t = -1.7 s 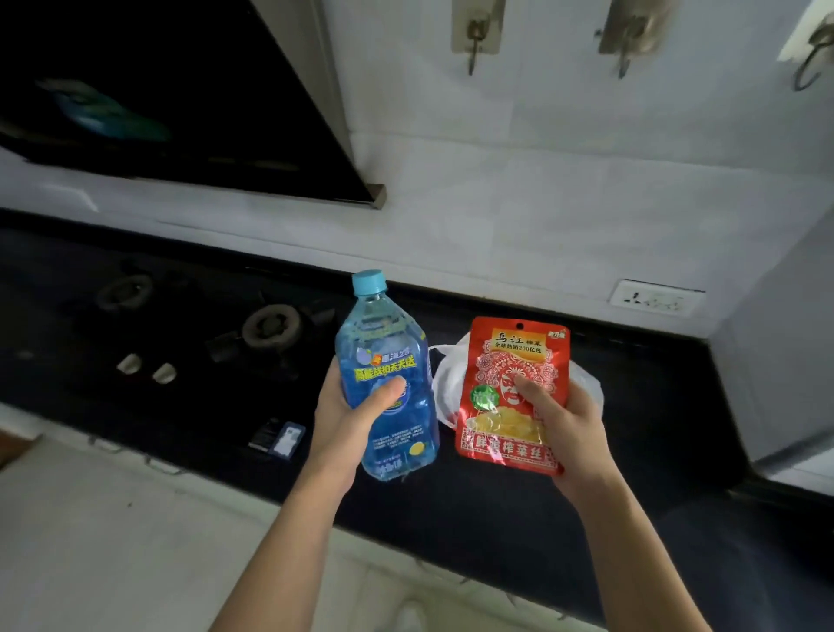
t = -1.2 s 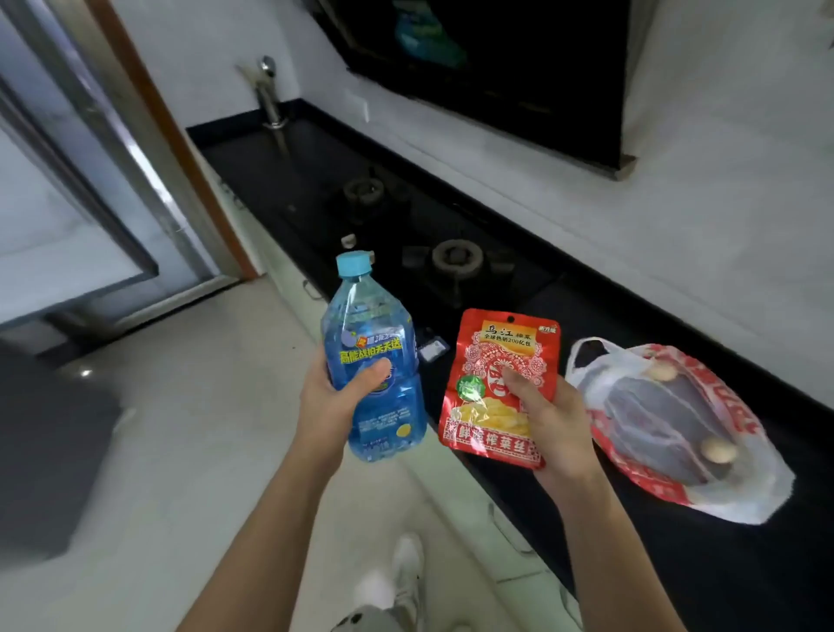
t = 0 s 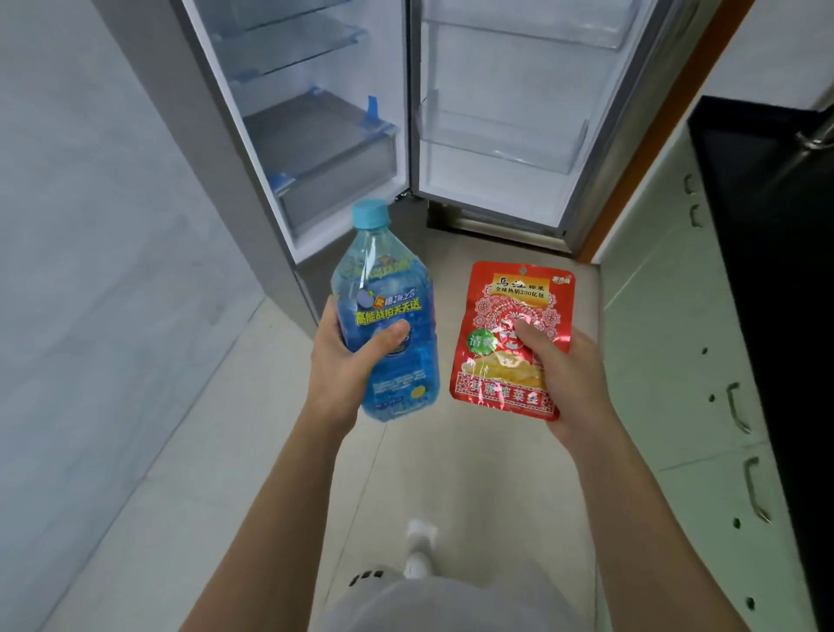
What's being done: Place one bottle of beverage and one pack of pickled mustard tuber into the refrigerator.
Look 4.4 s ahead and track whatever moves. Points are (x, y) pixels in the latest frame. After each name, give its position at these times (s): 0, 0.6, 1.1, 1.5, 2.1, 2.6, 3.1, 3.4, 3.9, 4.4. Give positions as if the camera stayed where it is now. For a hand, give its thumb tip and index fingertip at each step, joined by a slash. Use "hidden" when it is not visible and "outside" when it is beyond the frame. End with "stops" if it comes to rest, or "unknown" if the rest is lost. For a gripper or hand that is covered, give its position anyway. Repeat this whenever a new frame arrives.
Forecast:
blue beverage bottle: (384, 317) (368, 214) (363, 154) (340, 132) (289, 93) (253, 32) outside outside outside outside
red pickled mustard tuber packet: (513, 339) (471, 193) (450, 126) (416, 109) (351, 63) (328, 14) outside outside (339, 1) outside
left hand: (404, 328)/(379, 299) (390, 182)/(364, 182) (394, 108)/(365, 117) (363, 79)/(336, 100) (296, 33)/(278, 57) outside outside outside outside outside
right hand: (511, 321)/(521, 316) (470, 179)/(474, 179) (448, 110)/(450, 115) (415, 98)/(417, 100) (347, 52)/(352, 54) (324, 4)/(326, 4) outside outside outside outside

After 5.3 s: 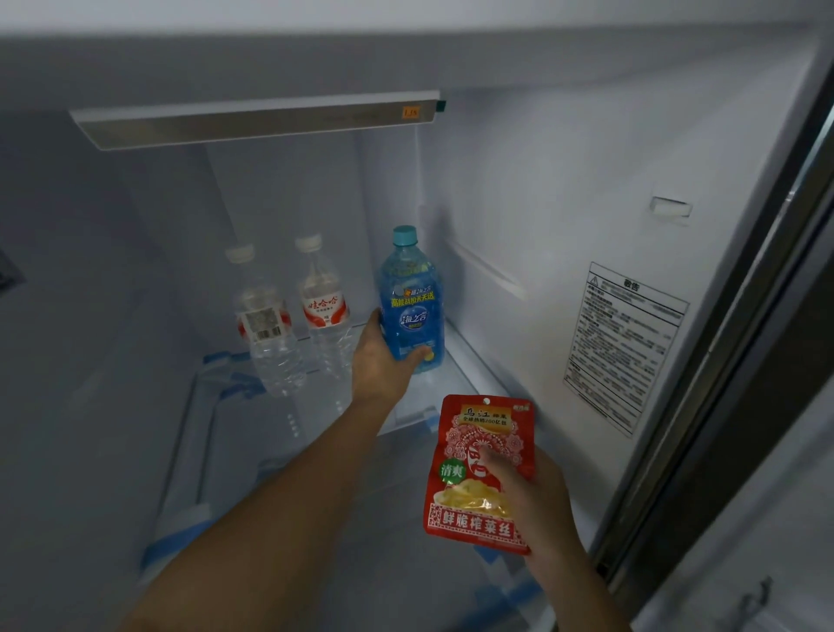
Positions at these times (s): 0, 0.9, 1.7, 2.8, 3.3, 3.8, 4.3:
red pickled mustard tuber packet: (481, 472) (469, 624) (406, 616) (381, 566) (375, 525) stops
left hand: (426, 349)/(389, 316) outside/(341, 620) outside outside outside outside/(339, 621) outside/(418, 578)
right hand: (481, 446)/(487, 443) (473, 612)/(477, 581) (403, 603)/(413, 589) (381, 610)/(384, 561) (371, 561)/(375, 523) outside/(400, 573) outside/(475, 579)

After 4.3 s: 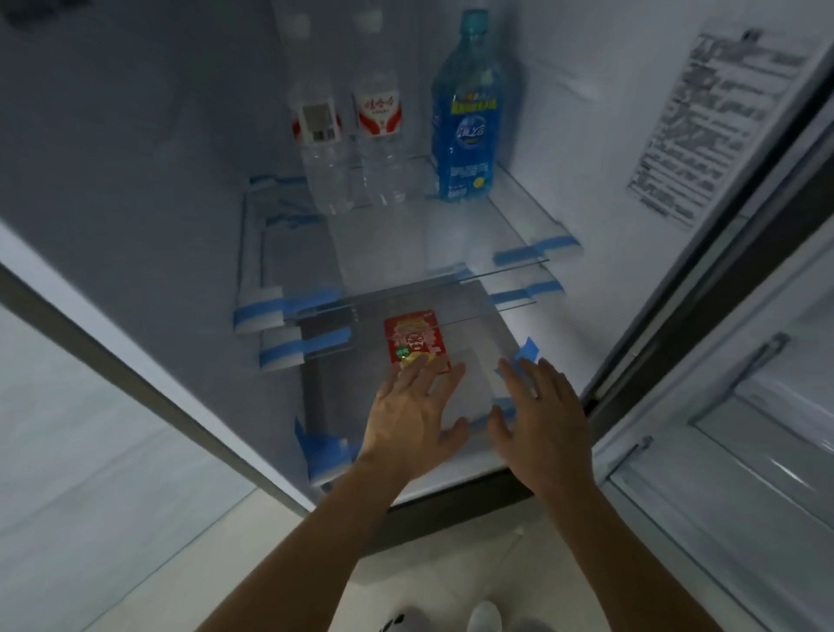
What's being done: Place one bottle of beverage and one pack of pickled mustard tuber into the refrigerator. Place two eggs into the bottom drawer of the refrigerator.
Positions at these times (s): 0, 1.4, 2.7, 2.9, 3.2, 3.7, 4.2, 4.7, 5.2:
left hand: (466, 418)/(459, 361) outside unknown

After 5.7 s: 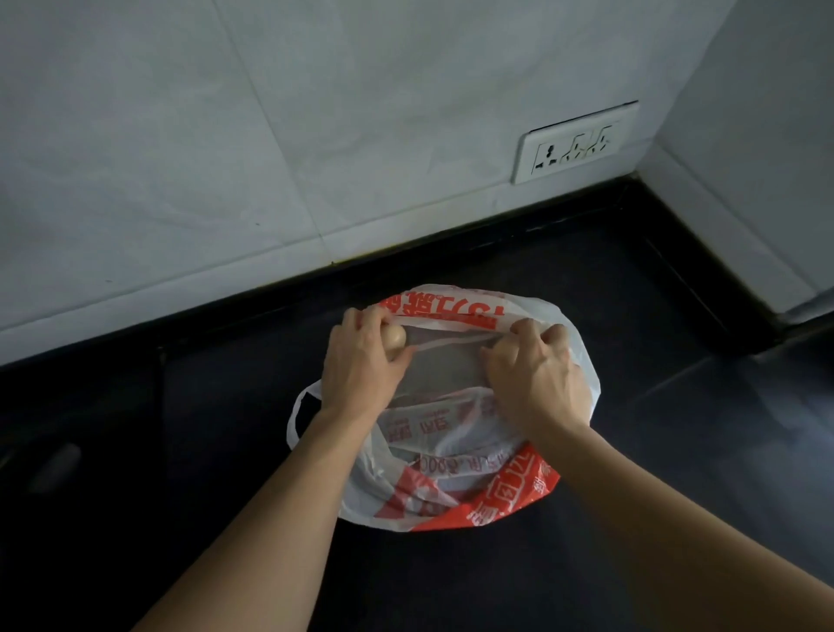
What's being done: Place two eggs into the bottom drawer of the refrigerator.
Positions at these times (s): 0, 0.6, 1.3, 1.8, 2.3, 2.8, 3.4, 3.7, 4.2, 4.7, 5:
light brown egg: (392, 336) (406, 335) (636, 482) (661, 619) outside hidden hidden hidden hidden hidden hidden
light brown egg: (506, 349) (513, 345) outside outside outside hidden hidden hidden hidden hidden hidden
left hand: (414, 352)/(389, 326) (435, 338)/(409, 326) (737, 472)/(684, 454) (796, 595)/(748, 598) outside unknown
right hand: (501, 341)/(516, 337) (491, 349)/(498, 346) (786, 446)/(826, 485) outside outside unknown

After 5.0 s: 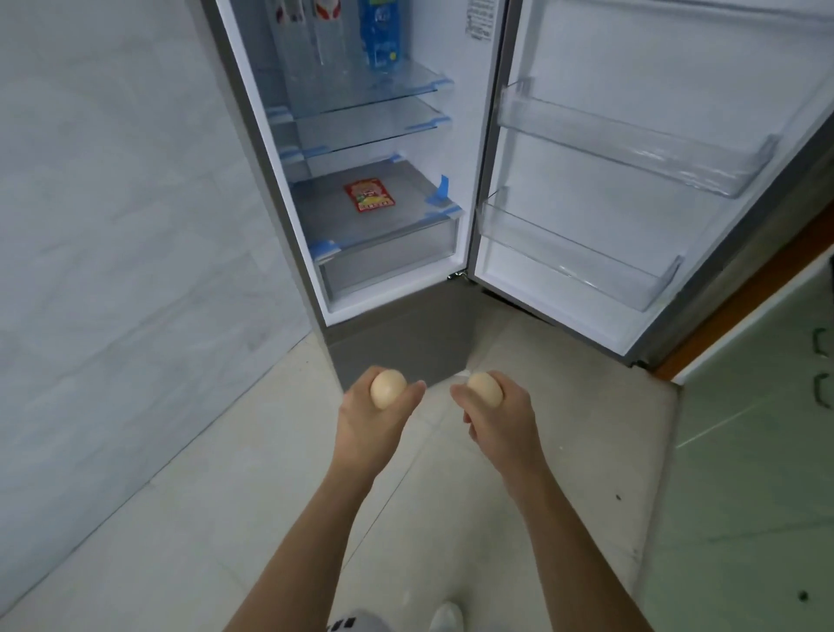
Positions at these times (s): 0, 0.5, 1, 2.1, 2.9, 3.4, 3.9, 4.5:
light brown egg: (387, 388) (397, 312) (391, 207) (361, 209) (359, 231) stops
light brown egg: (483, 390) (479, 309) (445, 193) (408, 187) (390, 215) stops
left hand: (422, 381)/(405, 391) (423, 302)/(412, 312) (409, 197)/(400, 206) (375, 203)/(371, 207) (371, 227)/(357, 228) (375, 229)/(357, 230) (367, 216)/(351, 222) (348, 237)/(342, 233)
right hand: (453, 387)/(463, 396) (453, 313)/(462, 323) (425, 203)/(433, 208) (401, 194)/(402, 197) (379, 223)/(391, 215) (380, 230)/(392, 218) (382, 231)/(393, 217) (429, 263)/(420, 274)

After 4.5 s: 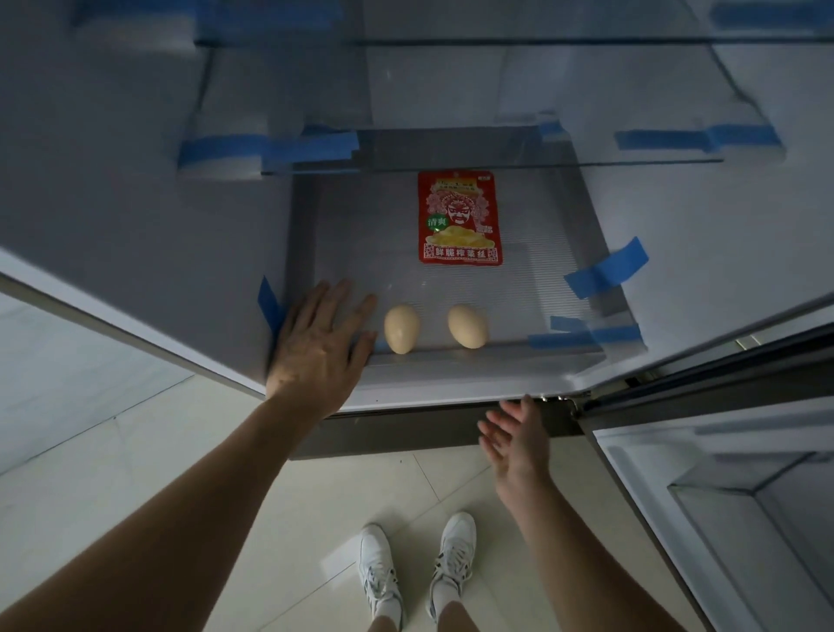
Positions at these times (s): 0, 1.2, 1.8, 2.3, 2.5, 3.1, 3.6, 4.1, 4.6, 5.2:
light brown egg: (401, 328) (401, 328) (401, 328) (401, 328) (401, 328) (411, 317) (433, 386) (409, 441) (416, 433) (417, 437)
light brown egg: (467, 326) (467, 326) (467, 326) (467, 326) (467, 326) (479, 305) (555, 383) (494, 437) (470, 428) (467, 430)
clear plastic refrigerator drawer: (456, 365) (468, 438) (462, 453) (466, 468) stops
left hand: (368, 331)/(367, 299) (371, 337)/(370, 294) (372, 334)/(370, 294) (365, 306)/(357, 296) (413, 317)/(381, 297) (424, 327)/(395, 304) (461, 392)/(444, 378) (431, 455)/(407, 429) (432, 444)/(409, 429) (437, 443)/(407, 420)
right hand: (520, 403)/(494, 409) (524, 516)/(478, 499) (522, 560)/(481, 547) (559, 503)/(570, 537) (493, 360)/(520, 332) (456, 320)/(479, 293) (518, 382)/(522, 372) (469, 445)/(486, 434) (451, 433)/(481, 416) (447, 447)/(480, 417)

